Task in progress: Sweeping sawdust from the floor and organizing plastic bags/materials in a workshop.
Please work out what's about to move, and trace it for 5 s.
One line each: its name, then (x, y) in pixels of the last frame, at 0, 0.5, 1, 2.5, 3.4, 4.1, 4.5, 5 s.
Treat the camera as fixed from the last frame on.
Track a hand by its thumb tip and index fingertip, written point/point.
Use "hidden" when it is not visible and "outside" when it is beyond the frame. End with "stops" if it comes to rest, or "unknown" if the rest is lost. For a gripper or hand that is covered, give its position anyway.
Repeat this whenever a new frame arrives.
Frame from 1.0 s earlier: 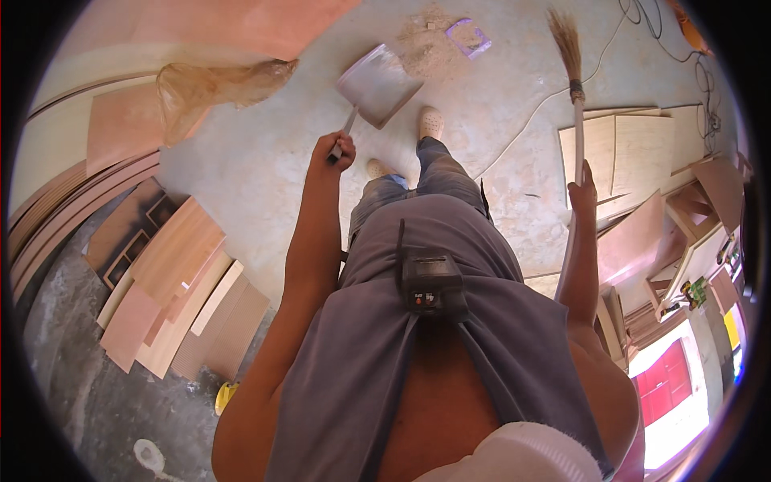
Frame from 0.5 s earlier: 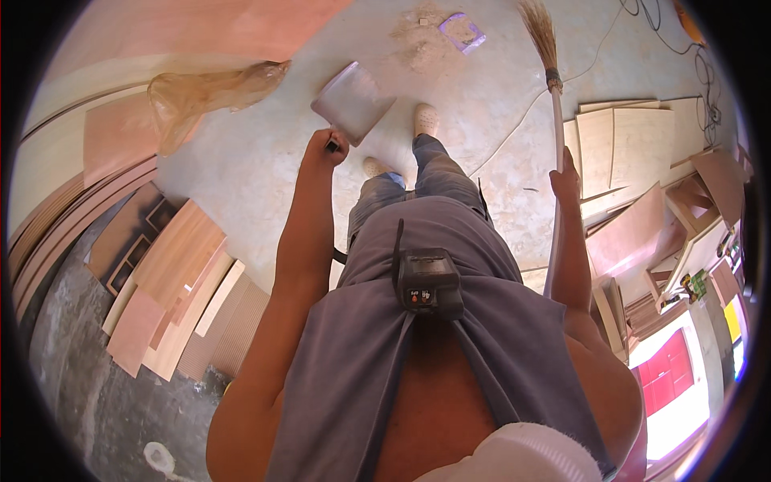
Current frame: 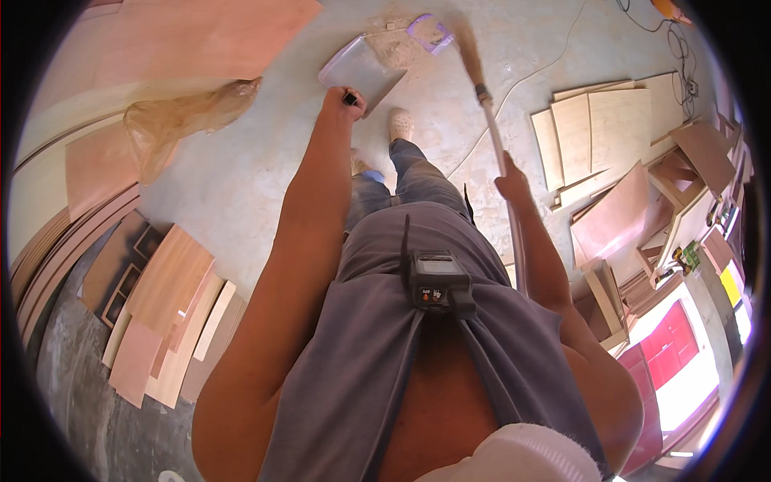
straw broom with long handle: (492, 123) (434, 159) (478, 112) (439, 118) (404, 74) (461, 121) (365, 172) (453, 166)
metal dustpan with upright handle: (361, 76) (352, 78) (347, 87) (339, 79) (295, 112) (285, 106) (290, 103) (300, 101)
purple plastic wrapper: (430, 34) (335, 85) (339, 92) (330, 89) (291, 129) (282, 114) (285, 106) (290, 96)
pile of sawdust: (393, 42) (374, 52) (369, 52) (348, 71) (311, 107) (306, 97) (311, 95) (317, 95)
left hand: (349, 87)/(345, 89) (349, 86)/(354, 94) (331, 106)/(330, 107) (341, 92)/(340, 91) (269, 156)/(268, 161) (262, 121)/(261, 126) (280, 109)/(282, 113) (285, 99)/(294, 112)
right hand: (503, 180)/(508, 150) (483, 232)/(476, 198) (515, 199)/(515, 163) (485, 174)/(475, 141) (444, 115)/(433, 88) (455, 165)/(470, 140) (399, 240)/(399, 209) (443, 215)/(458, 193)

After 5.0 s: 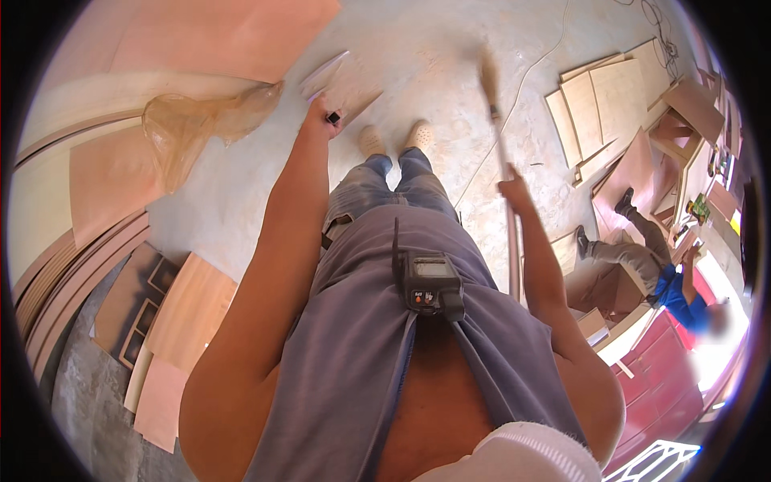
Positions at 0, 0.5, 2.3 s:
straw broom with long handle: (500, 140) (459, 133) (490, 131)
metal dustpan with upright handle: (340, 92) (332, 92) (317, 118)
pile of sawdust: (347, 92) (340, 92) (324, 116)
left hand: (324, 90)/(333, 104) (331, 104)/(328, 107) (311, 142)/(314, 144)
right hand: (501, 186)/(507, 165) (491, 214)/(494, 178) (493, 194)/(499, 167)

